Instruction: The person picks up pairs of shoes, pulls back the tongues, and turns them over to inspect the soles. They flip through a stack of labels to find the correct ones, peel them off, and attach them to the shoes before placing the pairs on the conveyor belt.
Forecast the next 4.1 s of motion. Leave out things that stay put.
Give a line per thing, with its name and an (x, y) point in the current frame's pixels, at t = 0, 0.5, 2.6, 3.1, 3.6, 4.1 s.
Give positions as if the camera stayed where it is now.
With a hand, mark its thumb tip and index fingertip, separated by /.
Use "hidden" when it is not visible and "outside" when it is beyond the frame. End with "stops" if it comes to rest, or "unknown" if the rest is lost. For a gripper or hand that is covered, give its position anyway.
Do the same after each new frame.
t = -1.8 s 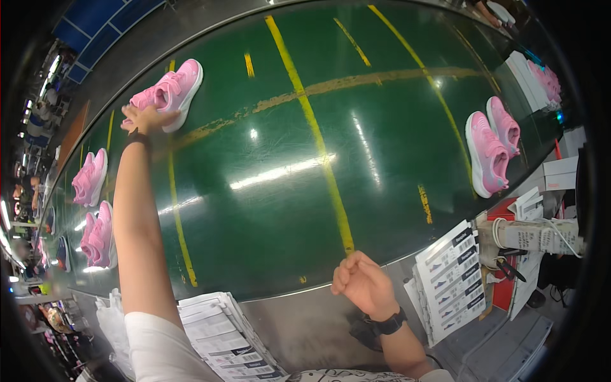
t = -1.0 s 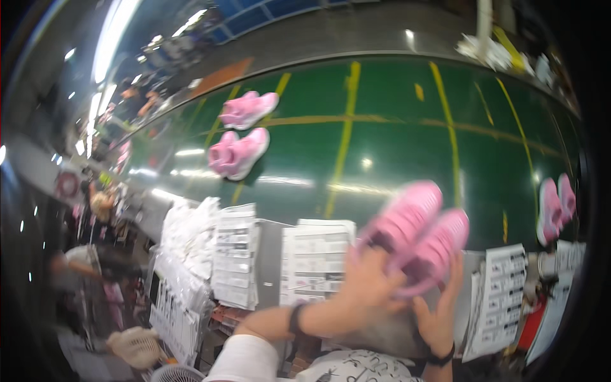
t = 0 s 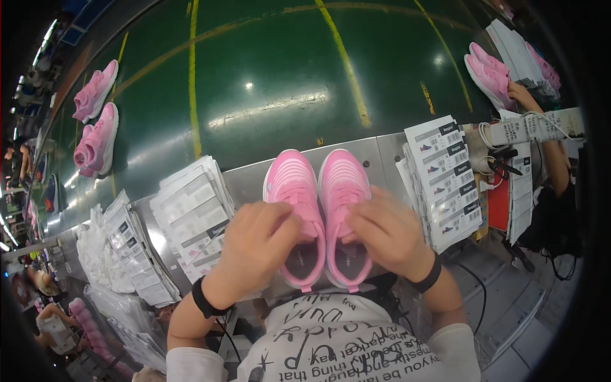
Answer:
pink sneaker: (296, 212) (292, 240) (231, 125) (226, 112) stops
pink sneaker: (345, 212) (342, 201) (331, 123) (263, 87) stops
bundle of pink-shoe label sheets: (196, 215) (196, 215) (196, 215) (196, 215) (199, 238) (181, 249)
Respira barcode label: hidden hidden hidden (209, 242) (224, 242) (254, 289)
left hand: (295, 237)/(297, 218) (297, 179)/(294, 182) (196, 149)/(207, 107) (181, 236)/(178, 243) (197, 263)/(201, 249) (183, 259)/(191, 252)
right hand: (353, 231)/(354, 218) (340, 163)/(338, 170) (359, 146)/(351, 116) (247, 250)/(257, 236) (273, 255)/(264, 240) (294, 298)/(285, 283)

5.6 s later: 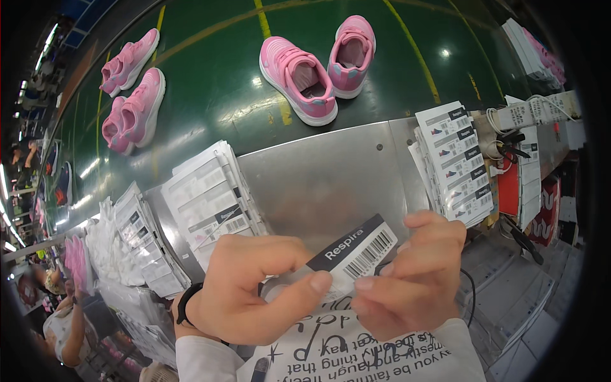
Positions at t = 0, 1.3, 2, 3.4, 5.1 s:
pink sneaker: (297, 79) (329, 52) (424, 46) stops
pink sneaker: (115, 122) (115, 122) (129, 103) (309, 211) (262, 118)
pink sneaker: (142, 108) (142, 108) (162, 96) (370, 212) (364, 121)
Respira barcode label: (348, 258) (376, 17) outside stops
left hand: (323, 277)/(317, 283) (341, 102)/(345, 80) (160, 128)/(148, 120) (315, 168)/(312, 172) (243, 140)/(256, 101)
right hand: (352, 294)/(355, 289) (397, 49)/(429, 52) (396, 176)/(397, 170) (354, 165)/(352, 168) (373, 172)/(369, 121)

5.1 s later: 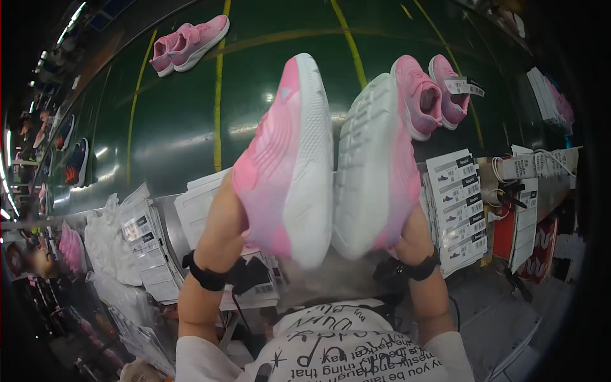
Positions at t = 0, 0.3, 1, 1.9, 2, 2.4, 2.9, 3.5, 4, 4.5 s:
pink sneaker: (286, 160) (294, 118) (327, 108) stops
pink sneaker: (376, 167) (338, 108) (373, 102) stops
pink sneaker: (170, 49) (170, 49) (170, 49) (170, 49) (170, 49) (170, 49) (170, 49) (191, 34) (286, 220) (306, 247)
pink sneaker: (200, 42) (200, 42) (200, 42) (200, 42) (200, 42) (200, 42) (200, 42) (225, 38) (340, 236) (352, 247)
bundle of pink-shoe label sheets: (205, 215) (205, 215) (245, 251) (251, 221) (246, 223) (227, 219) (224, 244) stops
Respira barcode label: hidden hidden (233, 265) (267, 251) (266, 256) (253, 297) (389, 94) (394, 90) stops
left hand: (266, 178)/(281, 140) (276, 143)/(273, 115) (241, 276)/(207, 252) (274, 275)/(265, 256) (275, 277)/(265, 258) (249, 263)/(236, 247) (173, 212)/(165, 162) (219, 58)/(204, 51) (308, 293)/(291, 276) (299, 282)/(286, 246)
right hand: (379, 219)/(382, 171) (319, 152)/(343, 114) (240, 261)/(242, 258) (322, 230)/(324, 206) (326, 227)/(327, 207) (316, 279)/(314, 270) (392, 98)/(420, 97) (401, 244)/(414, 219) (347, 306)/(380, 233) (370, 273)/(376, 236)

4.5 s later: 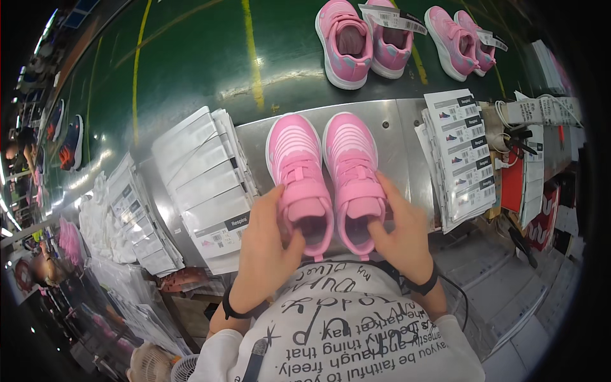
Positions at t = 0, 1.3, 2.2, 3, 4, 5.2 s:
pink sneaker: (301, 181) (308, 188) (240, 49) (295, 34) stops
pink sneaker: (354, 181) (357, 173) (348, 43) (346, 27) stops
bundle of pink-shoe label sheets: (203, 189) (203, 189) (203, 189) (208, 186) (155, 178) (202, 190)
Respira barcode label: (224, 232) (224, 232) (224, 232) (228, 234) (252, 272) (386, 24)
left hand: (297, 229)/(278, 188) (305, 219)/(300, 167) (233, 81)/(219, 45) (194, 204)/(182, 195) (160, 203)/(161, 206) (109, 142)/(88, 141)
right hand: (376, 217)/(380, 173) (373, 198)/(378, 159) (371, 80)/(365, 61) (254, 221)/(265, 209) (325, 274)/(315, 249) (413, 34)/(433, 24)

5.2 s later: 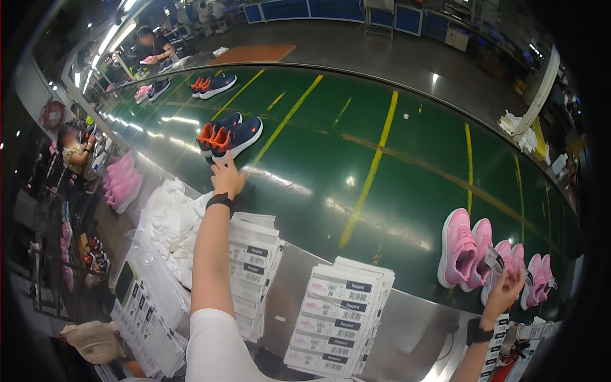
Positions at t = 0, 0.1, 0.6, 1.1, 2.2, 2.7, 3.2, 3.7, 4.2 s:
navy and orange sneaker: (219, 133) (219, 133) (224, 129) (302, 174) (452, 352) (452, 346) (426, 343) (462, 342) (415, 299)
navy and orange sneaker: (238, 138) (238, 138) (247, 135) (321, 196) (450, 358) (451, 357) (441, 351) (456, 353) (463, 321)
Respira barcode label: (495, 261) (494, 263) (513, 263) stops
left hand: (247, 175)/(229, 152) (237, 172)/(221, 143) (230, 161)/(219, 142) (280, 189)/(282, 189) (431, 337)/(439, 331) (442, 321)/(436, 321) (395, 372)/(413, 361) (410, 355)/(426, 315) (373, 282)/(373, 263)
right hand: (504, 272)/(517, 268) (489, 296)/(500, 290) (380, 345)/(417, 310) (405, 356)/(433, 317) (453, 342)/(456, 337) (453, 325)/(451, 327) (417, 380)/(429, 369) (456, 368)/(473, 343) (457, 330)/(461, 306)

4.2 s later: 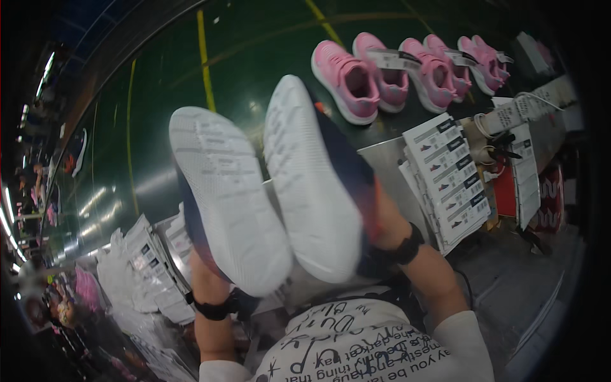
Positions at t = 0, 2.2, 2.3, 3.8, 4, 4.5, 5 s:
navy and orange sneaker: (229, 201) (361, 94) stops
navy and orange sneaker: (320, 179) (374, 95) stops
stack of navy-shoe label sheets: (446, 180) (439, 187) (433, 189) (415, 187) (419, 187) (425, 189) (449, 186)
left hand: (191, 214)/(193, 194) (426, 207)/(430, 210) (419, 205)/(423, 210) (385, 224)/(388, 221) (393, 224)/(395, 220) (411, 200)/(427, 194) (438, 193)/(454, 188)
right hand: (337, 188)/(325, 155) (455, 236)/(467, 227) (452, 236)/(466, 226) (399, 278)/(406, 232) (418, 276)/(429, 220) (435, 245)/(433, 228) (456, 274)/(444, 226)

